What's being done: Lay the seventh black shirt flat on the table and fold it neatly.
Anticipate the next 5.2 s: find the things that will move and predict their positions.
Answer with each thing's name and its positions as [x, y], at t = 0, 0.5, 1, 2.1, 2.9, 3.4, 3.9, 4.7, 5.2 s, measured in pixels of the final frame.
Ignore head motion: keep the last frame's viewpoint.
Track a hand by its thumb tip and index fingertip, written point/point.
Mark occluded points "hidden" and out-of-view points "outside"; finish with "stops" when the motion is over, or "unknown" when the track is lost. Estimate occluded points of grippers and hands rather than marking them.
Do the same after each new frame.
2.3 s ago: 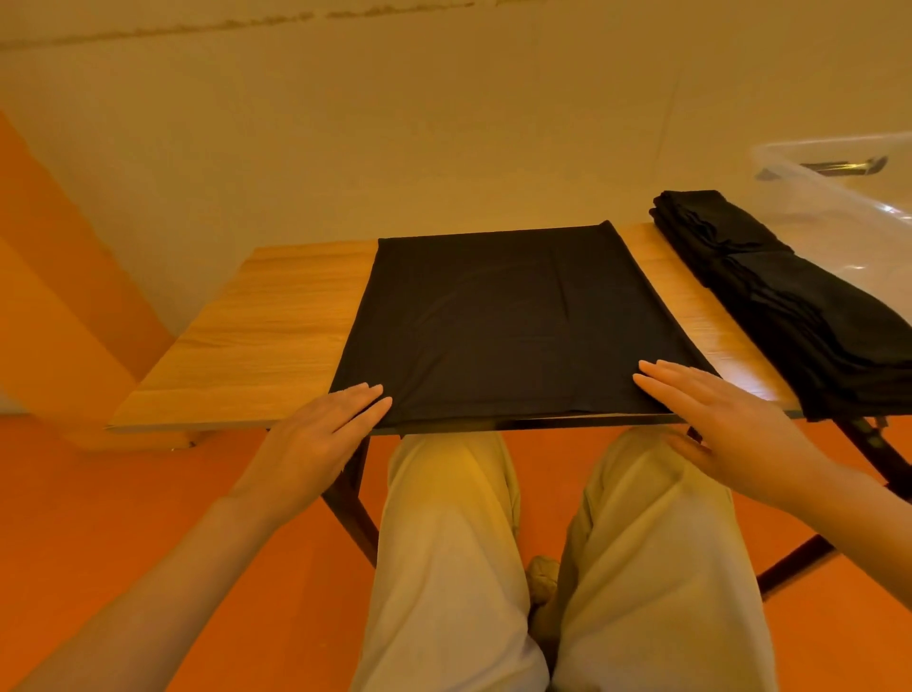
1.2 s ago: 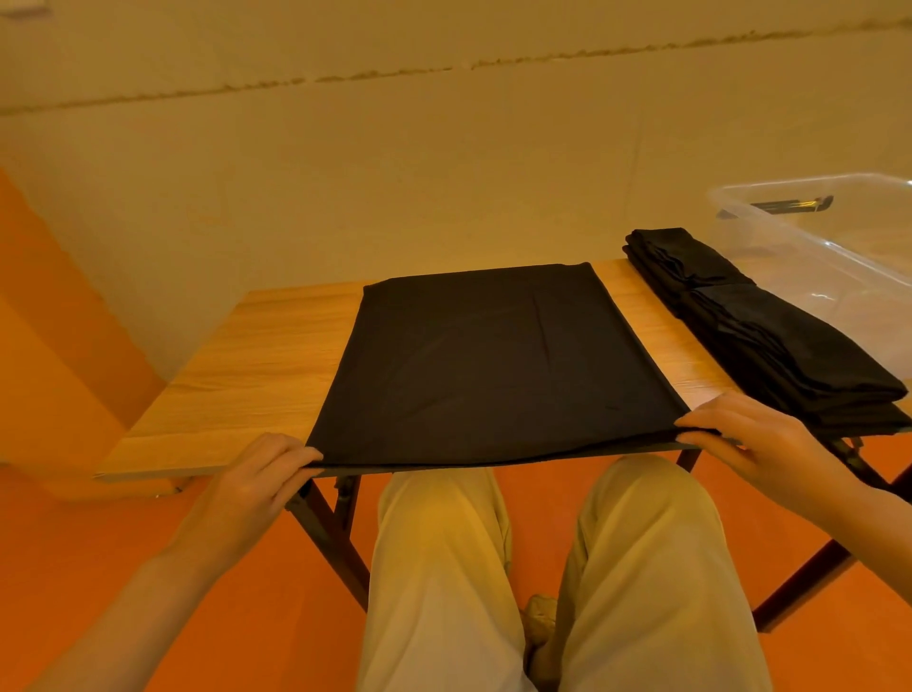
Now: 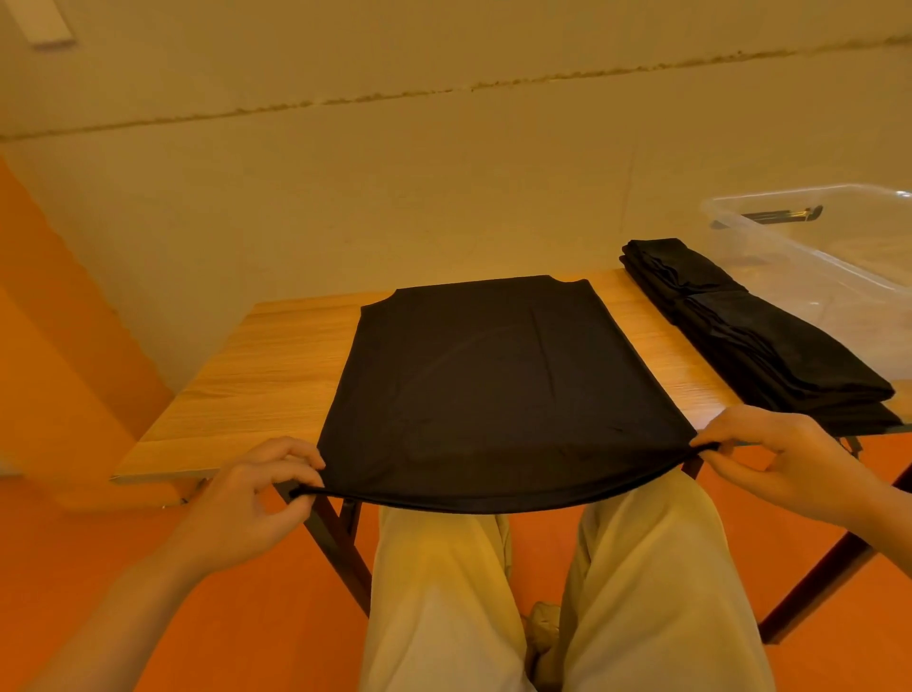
black sleeveless shirt: [492, 392] [485, 334] [483, 326] [482, 349] [492, 376] [492, 398] [489, 383] [490, 366] [495, 374]
left hand: [316, 497]/[327, 498] [301, 321]/[304, 315] [365, 278]/[365, 289] [422, 377]/[404, 350] [424, 355]/[403, 332] [441, 305]/[421, 291] [450, 302]/[417, 285] [423, 308]/[418, 294] [360, 359]/[358, 349]
right hand: [709, 453]/[681, 442] [665, 274]/[652, 272] [596, 264]/[600, 273] [564, 356]/[562, 328] [565, 342]/[581, 315] [505, 302]/[516, 282] [509, 303]/[531, 281] [534, 310]/[533, 290] [624, 338]/[618, 324]

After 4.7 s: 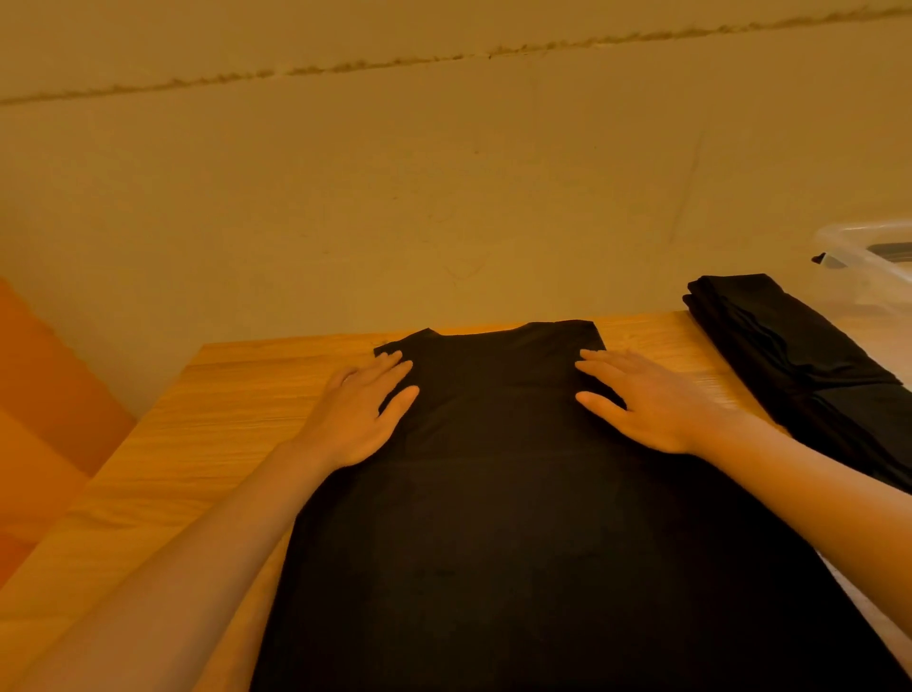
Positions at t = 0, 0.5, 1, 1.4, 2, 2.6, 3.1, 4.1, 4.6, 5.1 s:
black sleeveless shirt: [516, 514] [527, 551] [533, 563] [533, 547] [499, 423] [527, 494] stops
left hand: [416, 384]/[411, 354] [323, 466]/[322, 445] [315, 466]/[316, 457] [298, 397]/[294, 390] [348, 308]/[347, 308] [442, 352]/[428, 317] [452, 424]/[421, 379] [437, 364]/[412, 336] [419, 410]/[390, 372] [488, 472]/[471, 417]
right hand: [575, 394]/[572, 354] [710, 446]/[695, 415] [716, 422]/[720, 402] [724, 355]/[711, 348] [635, 293]/[643, 285] [560, 344]/[564, 309] [581, 409]/[588, 366] [574, 368]/[587, 331] [633, 395]/[648, 359] [562, 486]/[561, 421]

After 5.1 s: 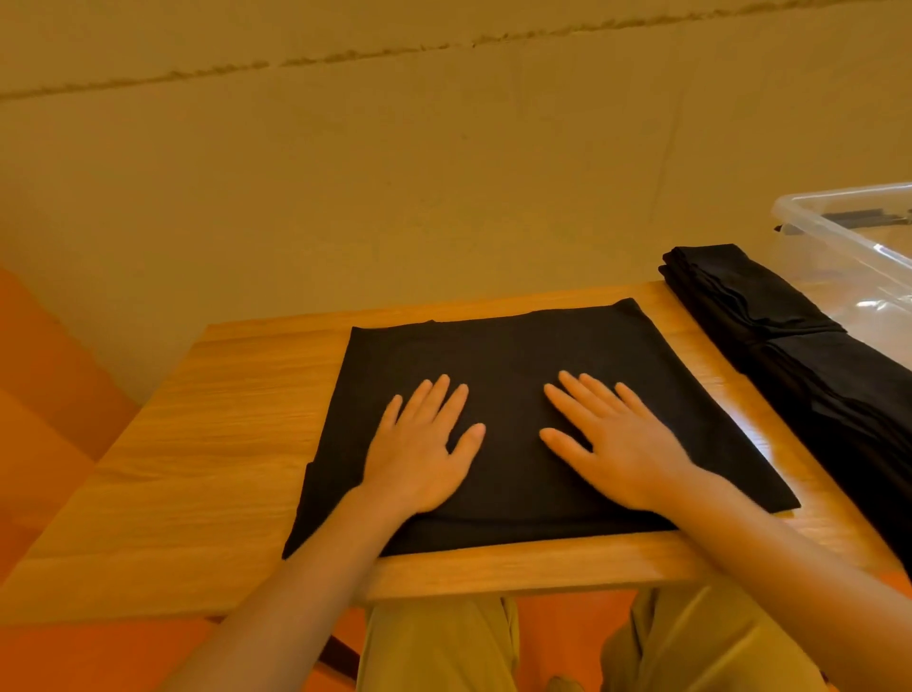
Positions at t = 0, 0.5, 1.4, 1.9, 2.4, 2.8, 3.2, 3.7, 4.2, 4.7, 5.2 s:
black sleeveless shirt: [513, 424] [513, 424] [523, 466] [523, 505] [519, 476] [508, 432] [503, 391] [500, 343] [520, 340] [516, 334] [509, 344]
left hand: [479, 420]/[463, 376] [468, 454]/[448, 397] [370, 591]/[366, 510] [276, 614]/[309, 572] [259, 516]/[267, 501] [294, 415]/[297, 402] [329, 339]/[323, 339] [363, 265]/[363, 276] [508, 282]/[513, 280] [518, 322]/[512, 301] [503, 340]/[515, 322]
right hand: [545, 426]/[544, 375] [565, 463]/[558, 400] [716, 581]/[694, 479] [805, 617]/[741, 554] [792, 509]/[788, 496] [732, 400]/[724, 383] [666, 320]/[670, 319] [632, 254]/[636, 261] [524, 280]/[517, 285] [526, 314]/[514, 309] [532, 339]/[527, 329]

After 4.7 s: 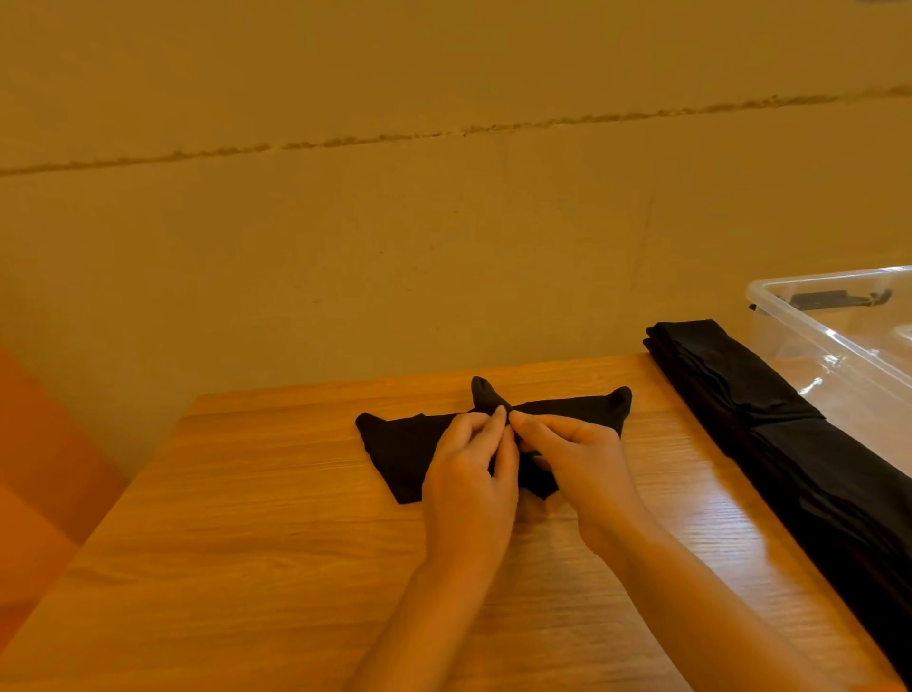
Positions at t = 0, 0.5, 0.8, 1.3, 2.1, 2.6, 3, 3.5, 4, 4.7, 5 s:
black sleeveless shirt: [510, 439] [504, 447] [492, 451] [495, 454] [494, 453] [496, 456] [496, 455] [489, 442] [493, 378] [508, 313] [496, 312]
left hand: [512, 424]/[505, 398] [497, 437]/[509, 421] [496, 399]/[481, 392] [475, 400]/[472, 395] [480, 397]/[481, 391] [483, 416]/[491, 397] [471, 421]/[495, 402] [448, 360]/[461, 356] [419, 276]/[440, 278] [402, 157]/[389, 164] [401, 167]/[384, 168]
right hand: [519, 415]/[508, 410] [525, 438]/[521, 428] [499, 459]/[497, 443] [505, 468]/[500, 453] [501, 472]/[501, 455] [513, 473]/[511, 458] [521, 473]/[519, 457] [552, 453]/[550, 439] [604, 363]/[602, 345] [641, 132]/[634, 128] [622, 153]/[614, 160]

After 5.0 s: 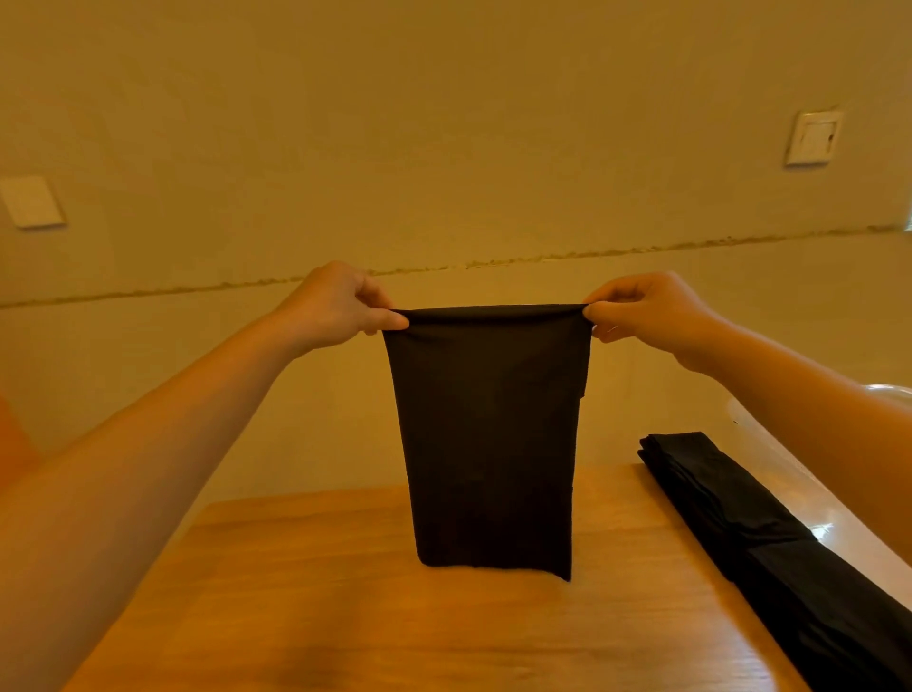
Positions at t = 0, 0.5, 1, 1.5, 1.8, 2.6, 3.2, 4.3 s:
black sleeveless shirt: [490, 435] [477, 395] [492, 630] [496, 646] stops
left hand: [411, 320]/[397, 320] [403, 330]/[395, 326] outside [471, 638]/[459, 582] outside/[451, 616] [485, 565]/[463, 525] [477, 521]/[455, 491] outside
right hand: [589, 308]/[583, 313] [573, 309]/[567, 305] outside [499, 666]/[498, 594] outside/[525, 622] [513, 557]/[526, 518] [509, 518]/[525, 484] outside

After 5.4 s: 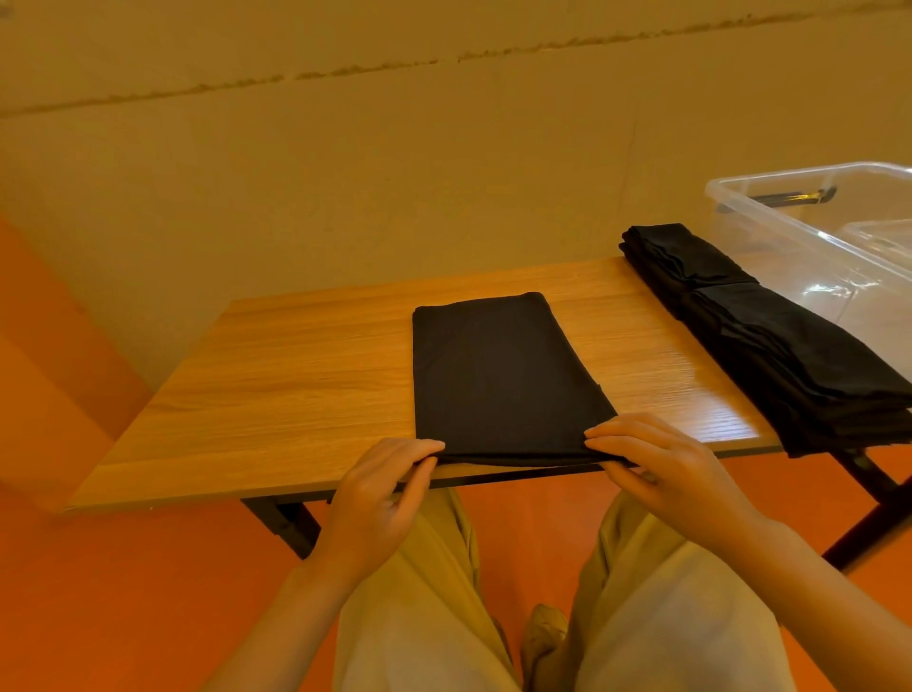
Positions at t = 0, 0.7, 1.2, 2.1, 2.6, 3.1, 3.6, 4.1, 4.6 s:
black sleeveless shirt: [499, 382] [491, 363] [491, 361] [494, 354] [494, 354] [498, 376] stops
left hand: [436, 459]/[445, 442] [412, 355]/[414, 344] [418, 344]/[418, 342] [483, 381]/[461, 339] [487, 365]/[465, 336] [436, 319]/[437, 307] [432, 321]/[431, 321] [427, 314]/[430, 308] [431, 317]/[433, 311]
right hand: [599, 462]/[582, 443] [576, 335]/[572, 327] [558, 332]/[560, 332] [516, 376]/[541, 332] [514, 369]/[534, 333] [542, 312]/[532, 301] [534, 310]/[549, 309] [536, 316]/[534, 312] [518, 316]/[517, 303]

